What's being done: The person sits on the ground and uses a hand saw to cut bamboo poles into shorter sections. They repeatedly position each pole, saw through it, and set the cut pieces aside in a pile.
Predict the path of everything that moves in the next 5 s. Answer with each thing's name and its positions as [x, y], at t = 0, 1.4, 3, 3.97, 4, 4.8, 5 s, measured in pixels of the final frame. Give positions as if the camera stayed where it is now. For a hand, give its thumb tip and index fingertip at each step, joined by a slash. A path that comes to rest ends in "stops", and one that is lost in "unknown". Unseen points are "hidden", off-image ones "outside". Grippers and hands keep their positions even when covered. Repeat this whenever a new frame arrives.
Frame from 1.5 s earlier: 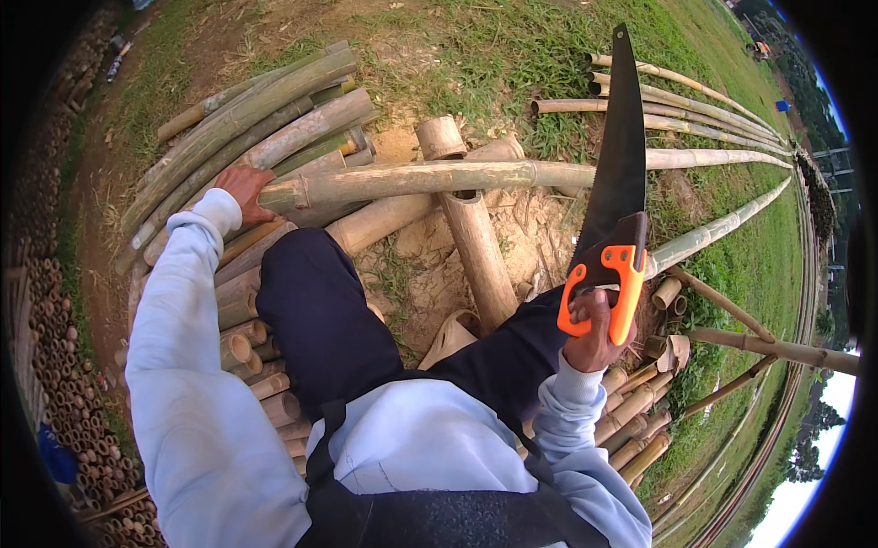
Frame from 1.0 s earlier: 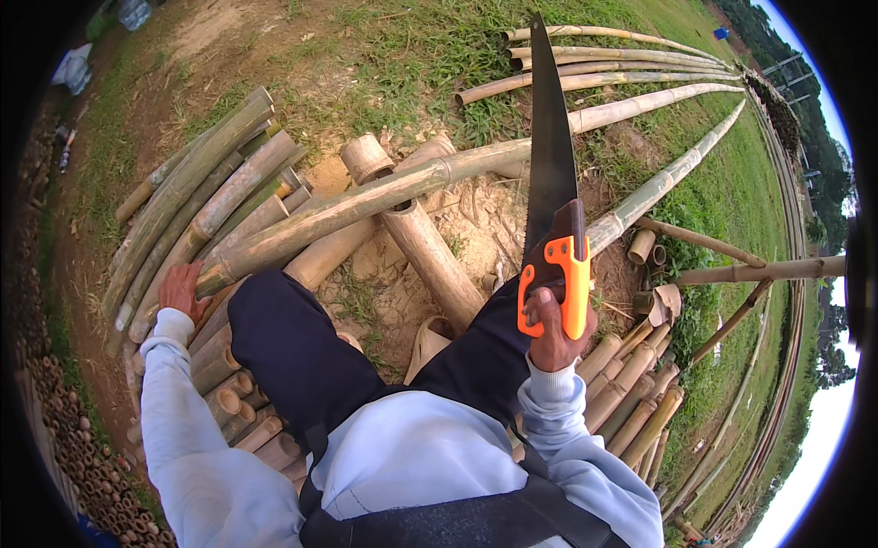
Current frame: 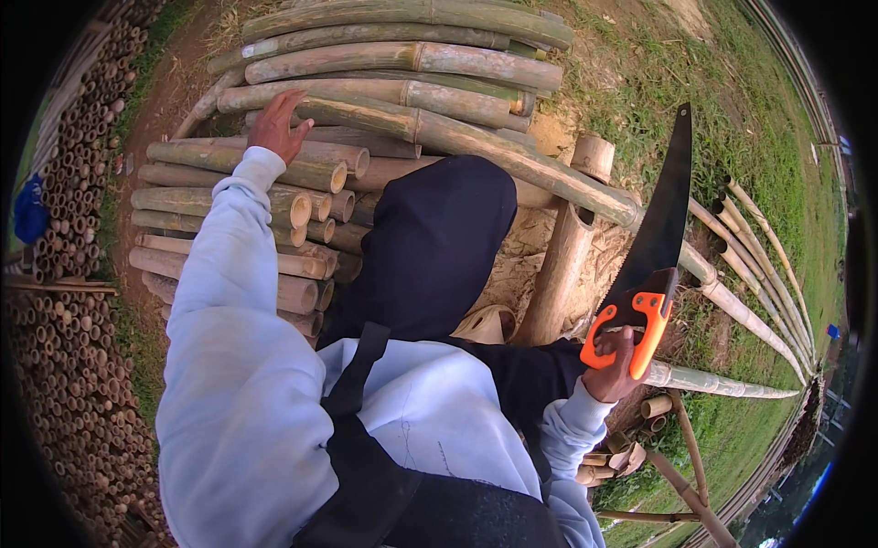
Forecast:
hand saw with orange handle: [654, 258] [660, 264] [682, 275] [654, 255] [651, 251] [634, 233] [633, 231]
long green bamboo pole: [514, 159] [581, 190] stops
thin tan bamboo measuring strip: hidden [191, 223] [460, 131] [480, 137] [481, 135] [465, 128] [466, 130]
left hand: [305, 124]/[301, 91] [224, 215]/[228, 179] [620, 229]/[637, 204] [599, 208]/[607, 188] [600, 207]/[607, 186] [597, 211]/[612, 177] [567, 193]/[579, 149]
right hand: [629, 329]/[621, 330] [643, 322]/[625, 334] [657, 300]/[645, 305] [627, 292]/[621, 297] [623, 290]/[618, 293] [600, 287]/[604, 285] [600, 288]/[603, 285]

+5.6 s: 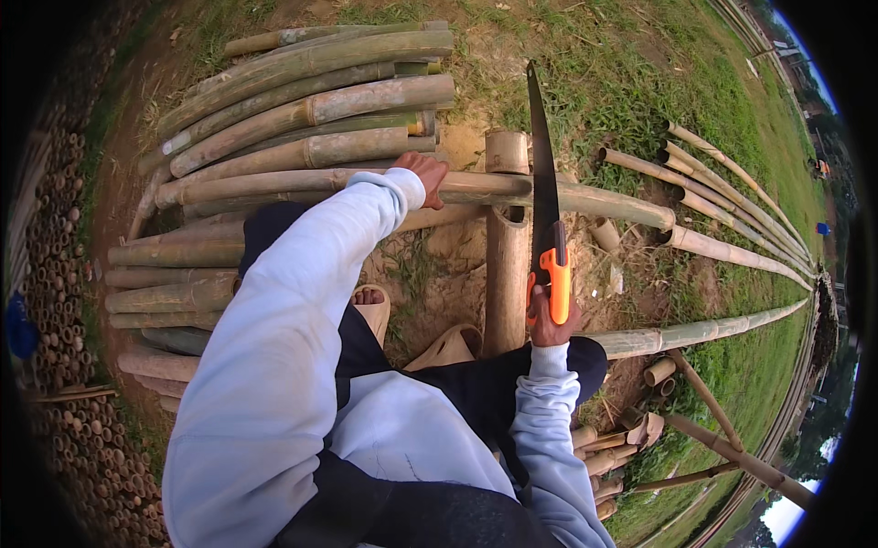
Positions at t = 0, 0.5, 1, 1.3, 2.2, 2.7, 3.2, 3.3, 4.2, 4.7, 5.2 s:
hand saw with orange handle: [546, 212] [484, 201] [470, 212] [468, 215] [505, 206] [515, 224] [513, 226] [506, 221] [498, 184] [501, 174] [494, 171]
long green bamboo pole: [453, 193] [438, 181] [444, 182] [460, 183] [457, 181] [449, 186] [447, 184] [445, 186] [448, 183] [446, 182] [437, 183]
thin tan bamboo measuring strip: [336, 179] [297, 180] [302, 176] [303, 177] [300, 179] [317, 178] [320, 174] [317, 174] [325, 169] [325, 168] [317, 169]
left hand: [438, 204]/[432, 177] [375, 201]/[373, 168] [401, 205]/[397, 152] [407, 203]/[401, 153] [413, 202]/[410, 158] [412, 200]/[404, 165] [416, 199]/[409, 165] stops
right hand: [538, 286]/[537, 286] [478, 287]/[484, 283] [457, 277]/[464, 272] [457, 281]/[465, 273] [473, 294]/[485, 290] [490, 306]/[500, 300] [491, 306]/[496, 298] [491, 304]/[497, 297] [479, 266]/[482, 276] [483, 254]/[486, 272] [474, 243]/[481, 252]

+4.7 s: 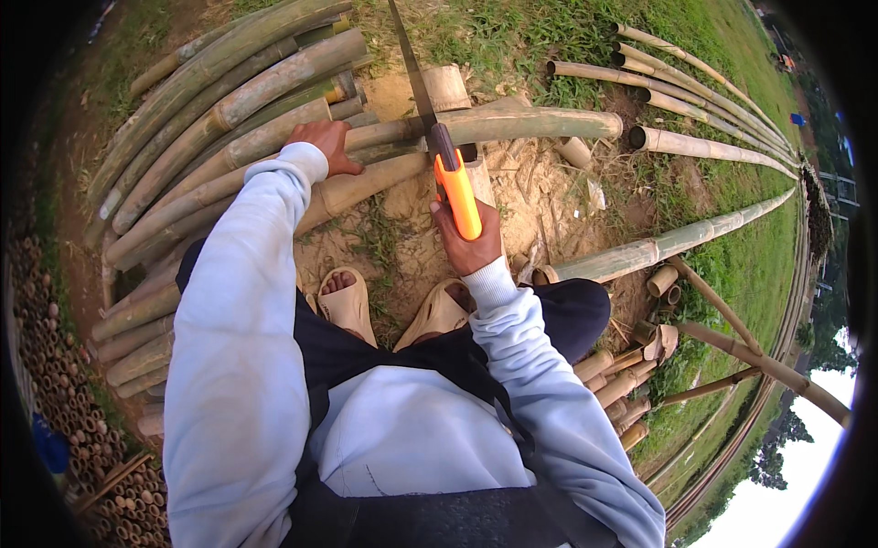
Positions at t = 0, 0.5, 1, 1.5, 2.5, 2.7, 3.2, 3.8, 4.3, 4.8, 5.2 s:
hand saw with orange handle: [432, 121] [424, 119] [428, 117] [429, 120] [444, 164] [433, 150] [431, 136] [433, 139] [449, 218] [441, 183] [434, 139]
long green bamboo pole: [380, 144] [372, 148] [347, 154] [372, 145] [381, 144] stops
thin tan bamboo measuring strip: [250, 175] [241, 180] [201, 174] [218, 140] stops
left hand: [355, 169]/[339, 137] [358, 172]/[343, 136] [313, 120]/[299, 95] [376, 125]/[357, 138] [371, 123]/[359, 139] [369, 119]/[356, 137] [368, 123]/[356, 139] [363, 124]/[353, 138] [362, 123]/[352, 140] [364, 124]/[353, 138] [370, 121]/[359, 139]
right hand: [436, 212]/[445, 230] [423, 202]/[434, 210] [440, 188]/[446, 201] [434, 200]/[439, 201] [451, 257]/[451, 250] [439, 246]/[444, 252] [433, 225]/[439, 234] [435, 224]/[444, 219] [459, 315]/[462, 305] [446, 276]/[452, 276] [438, 223]/[443, 228]

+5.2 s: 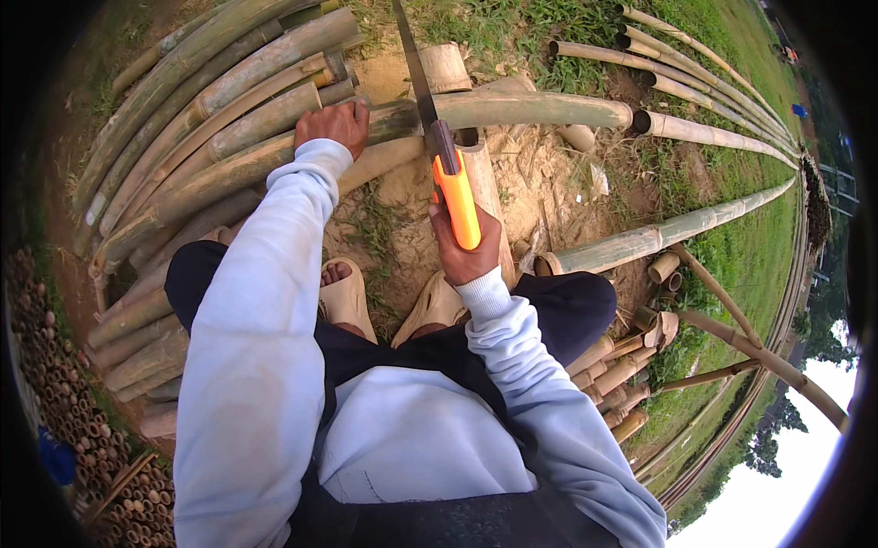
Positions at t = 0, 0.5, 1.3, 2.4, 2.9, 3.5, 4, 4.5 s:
hand saw with orange handle: [432, 123] [435, 125] [456, 243] [452, 236] [461, 251] [452, 225] [461, 242] [458, 236]
right hand: [437, 215]/[442, 219] [439, 215]/[441, 219] [470, 345]/[473, 332] [468, 342]/[469, 332] [476, 354]/[478, 347] [474, 335]/[475, 328] [480, 347]/[481, 336] [476, 346]/[477, 328]

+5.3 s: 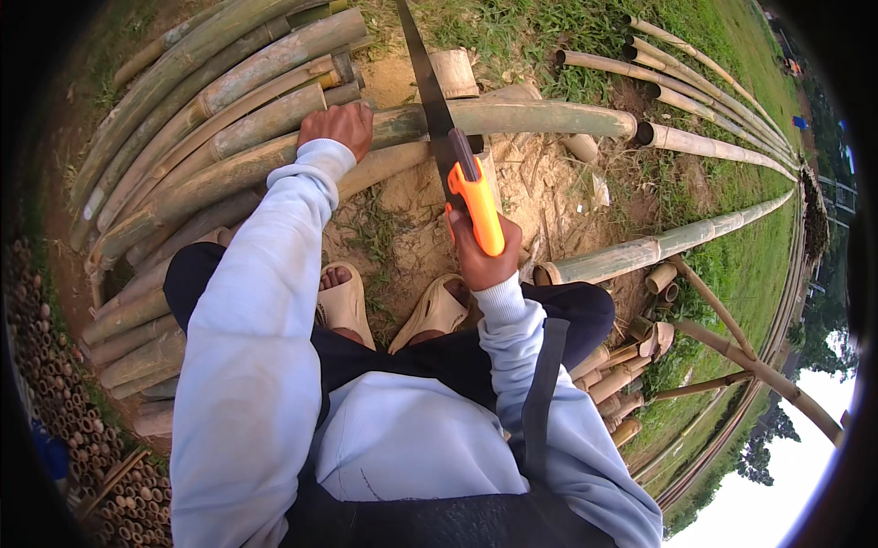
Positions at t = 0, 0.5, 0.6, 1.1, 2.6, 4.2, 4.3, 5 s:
hand saw with orange handle: [442, 130] [451, 179] [439, 125] [442, 135] [451, 219] [457, 268] [458, 270] [450, 194]
left hand: [364, 105]/[348, 127] [361, 106]/[346, 129] [358, 104]/[343, 123] [361, 106]/[348, 127] [352, 111]/[339, 131] [339, 115]/[327, 129] [341, 116]/[329, 130] [355, 111]/[342, 123]
right hand: [453, 235]/[454, 229] [463, 276]/[465, 268] [443, 226]/[447, 226] [452, 240]/[455, 236] [465, 323]/[468, 310] [462, 364]/[466, 346] [462, 361]/[466, 343] [457, 297]/[460, 288]

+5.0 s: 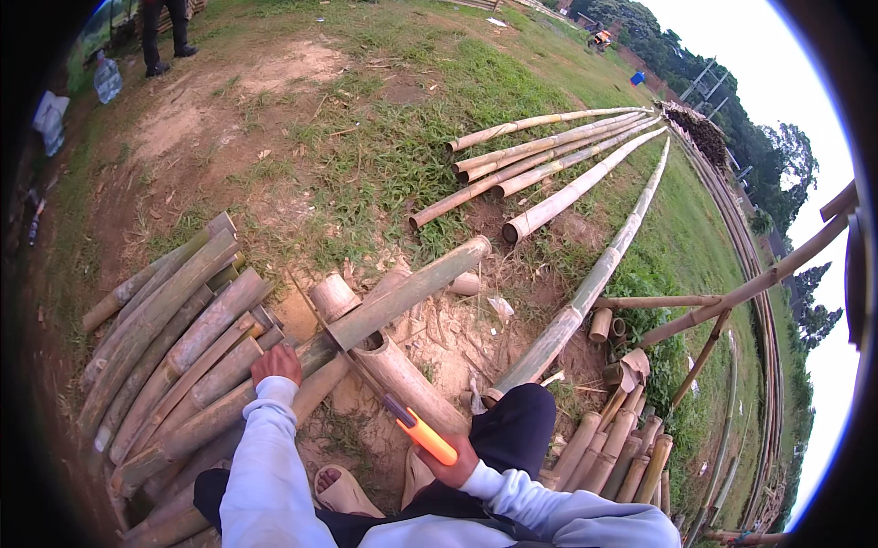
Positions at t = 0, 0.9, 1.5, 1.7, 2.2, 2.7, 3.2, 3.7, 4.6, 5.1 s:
hand saw with orange handle: [370, 384] [393, 414] [400, 428] [343, 354] [329, 343] [327, 342] [330, 344] [331, 342] [359, 383] [353, 368]
right hand: [413, 452]/[413, 444] [439, 480]/[439, 473] [453, 492]/[450, 480] [379, 421]/[389, 422] [353, 406]/[360, 396] [354, 406]/[358, 388] [357, 410]/[361, 396] [350, 403]/[357, 391] [393, 449]/[395, 438] [385, 437]/[387, 428]

